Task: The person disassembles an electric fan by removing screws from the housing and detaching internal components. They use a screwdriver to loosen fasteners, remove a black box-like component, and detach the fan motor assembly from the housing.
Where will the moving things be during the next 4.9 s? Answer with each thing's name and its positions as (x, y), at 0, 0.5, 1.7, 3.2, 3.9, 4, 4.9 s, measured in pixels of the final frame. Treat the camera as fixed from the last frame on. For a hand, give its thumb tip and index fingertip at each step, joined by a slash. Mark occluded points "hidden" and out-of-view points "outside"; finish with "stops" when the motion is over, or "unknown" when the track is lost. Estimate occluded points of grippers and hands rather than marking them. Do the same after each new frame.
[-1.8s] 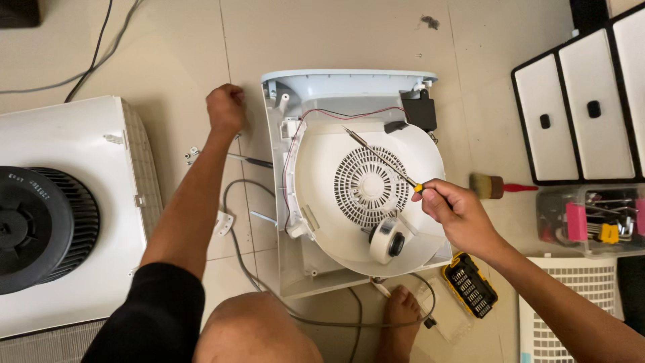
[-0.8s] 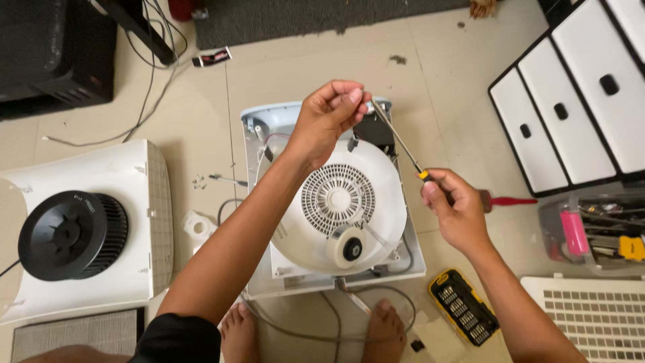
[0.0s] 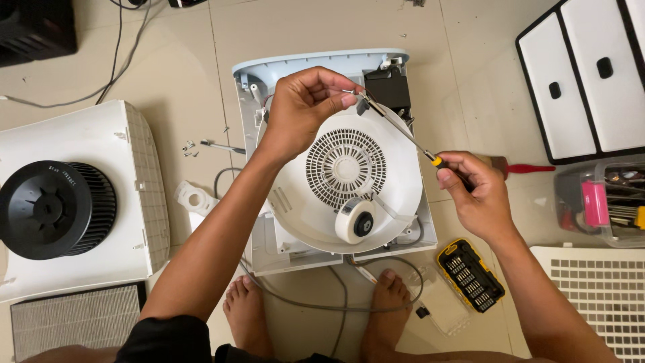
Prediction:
yellow and black screwdriver: (420, 148) (439, 150) (433, 133) (433, 133) (433, 133) (428, 136) (444, 128)
small silver screw: (352, 93) (369, 115) (401, 97) (386, 63) hidden hidden hidden
left hand: (349, 97)/(350, 90) (371, 118)/(370, 113) (398, 97)/(394, 77) (354, 77)/(338, 39) (352, 74)/(334, 39) (353, 73)/(335, 38) (356, 79)/(336, 44)
right hand: (441, 170)/(439, 159) (446, 168)/(448, 163) (405, 102)/(405, 99) (387, 67)/(387, 63) (414, 132)/(438, 117) (416, 147)/(441, 135) (443, 147)/(442, 139)

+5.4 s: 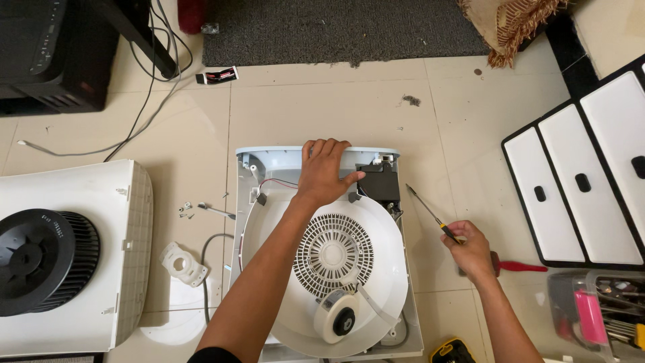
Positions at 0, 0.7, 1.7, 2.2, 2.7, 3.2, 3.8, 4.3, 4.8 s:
yellow and black screwdriver: (439, 223) (456, 200) (419, 120) (422, 122) (422, 122) (409, 104) (402, 75) (404, 91) (408, 100)
left hand: (364, 176)/(348, 145) (363, 186)/(349, 156) (369, 189)/(353, 156) (369, 190)/(353, 158) (369, 191)/(353, 158) (370, 190)/(354, 158) (367, 188)/(351, 156) (365, 190)/(348, 158) (366, 208)/(348, 162)
right hand: (444, 237)/(449, 230) (473, 217)/(475, 211) (449, 165)/(447, 162) (453, 166)/(452, 164) (453, 166)/(452, 163) (440, 156)/(437, 159) (415, 151)/(428, 143) (420, 165)/(437, 160) (417, 172)/(433, 165)

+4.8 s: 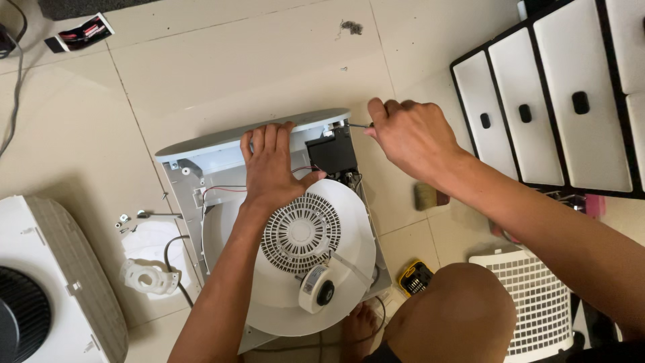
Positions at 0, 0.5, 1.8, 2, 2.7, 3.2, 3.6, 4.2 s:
yellow and black screwdriver: (375, 126) hidden (364, 131) (351, 128) (363, 130) (360, 130) (363, 130) (347, 134)
left hand: (324, 180)/(291, 125) (328, 181)/(295, 124) (322, 193)/(289, 129) stops
right hand: (377, 135)/(394, 121) (375, 136)/(370, 120) (386, 125)/(378, 115) (369, 123)/(371, 120) (386, 134)/(375, 124) (382, 132)/(373, 122) (386, 128)/(385, 131) (369, 139)/(373, 134)

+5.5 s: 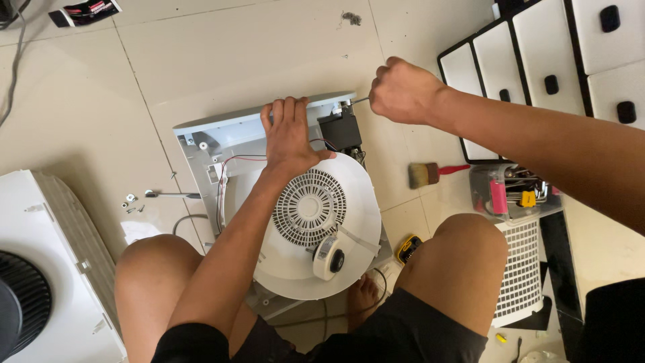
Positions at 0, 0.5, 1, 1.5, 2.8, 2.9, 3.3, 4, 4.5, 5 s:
yellow and black screwdriver: (372, 97) (373, 94) (404, 106) (400, 179) (379, 216) stops
round white fan motor: (329, 257) (329, 257) (329, 257) (329, 257) (329, 257) (329, 257) (322, 258) (341, 206) (332, 209) (319, 207)
left hand: (333, 160)/(305, 100) (334, 157)/(308, 100) (335, 157)/(305, 101) (327, 170)/(299, 101) (228, 212)/(212, 208) (230, 215)/(212, 212) (227, 216)/(210, 206) (227, 213)/(207, 207) (271, 196)/(267, 182) (313, 211)/(304, 193)
right hand: (394, 100)/(401, 99) (393, 97)/(394, 100) (421, 111)/(428, 113) (401, 185)/(406, 182) (372, 199)/(374, 184) (372, 206)/(380, 185) (318, 282)/(315, 231) (350, 198)/(328, 189) (340, 197)/(314, 195) (329, 186)/(318, 187)

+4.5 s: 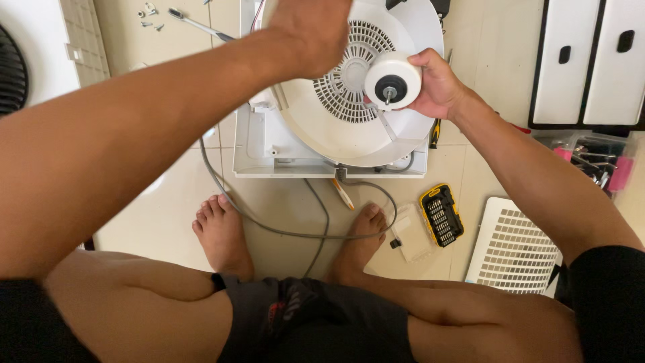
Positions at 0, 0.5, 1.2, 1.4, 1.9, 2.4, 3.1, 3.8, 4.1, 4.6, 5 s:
round white fan motor: (393, 82) (378, 79) (372, 76) (370, 77) (366, 78) (366, 76) (366, 67) (362, 76) stops
white plastic motor bracket: (147, 82) (147, 82) (147, 82) (147, 82) (147, 82) (147, 82) (147, 82) (147, 82) (166, 100) (156, 91) (279, 0)
left hand: (337, 33)/(336, 18) (372, 77)/(365, 61) (370, 64)/(348, 60) (361, 56)/(345, 52) (338, 74)/(339, 65) (349, 86)/(339, 62) (346, 73)/(331, 48) (139, 86)/(146, 60) (147, 103)/(154, 78) (164, 124)/(151, 80) (260, 64)/outside
right hand: (412, 60)/(374, 68) (398, 54)/(379, 66) (369, 107)/(380, 39) (370, 105)/(372, 42) (370, 111)/(369, 50) (366, 113)/(366, 48) (365, 105)/(366, 38) (203, 113)/(203, 85) (181, 133)/(191, 97) (195, 117)/(193, 75) (351, 41)/outside

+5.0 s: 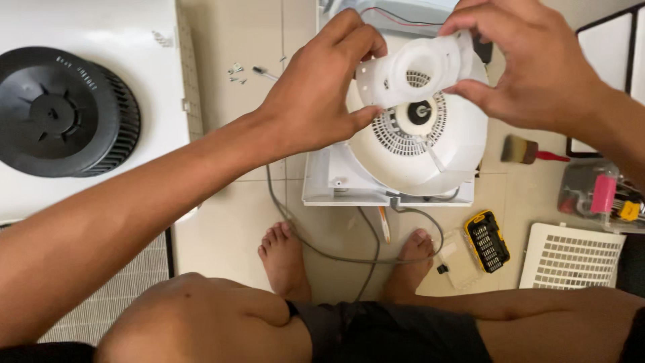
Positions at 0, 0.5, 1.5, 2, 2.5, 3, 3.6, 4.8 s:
white plastic motor bracket: (415, 71) (462, 109) (443, 120) (436, 119) (425, 119) stops
left hand: (371, 113)/(372, 62) (422, 135)/(428, 96) (408, 146)/(410, 110) (407, 142)/(401, 110) (394, 127)/(391, 116) (393, 132)/(391, 113) (277, 101)/(276, 93) (457, 57)/(452, 32)
right hand: (449, 94)/(445, 37) (464, 126)/(469, 90) (451, 135)/(448, 100) (456, 127)/(444, 101) (445, 111)/(437, 104) (451, 115)/(450, 98) (438, 177)/(442, 177) (461, 46)/(457, 46)

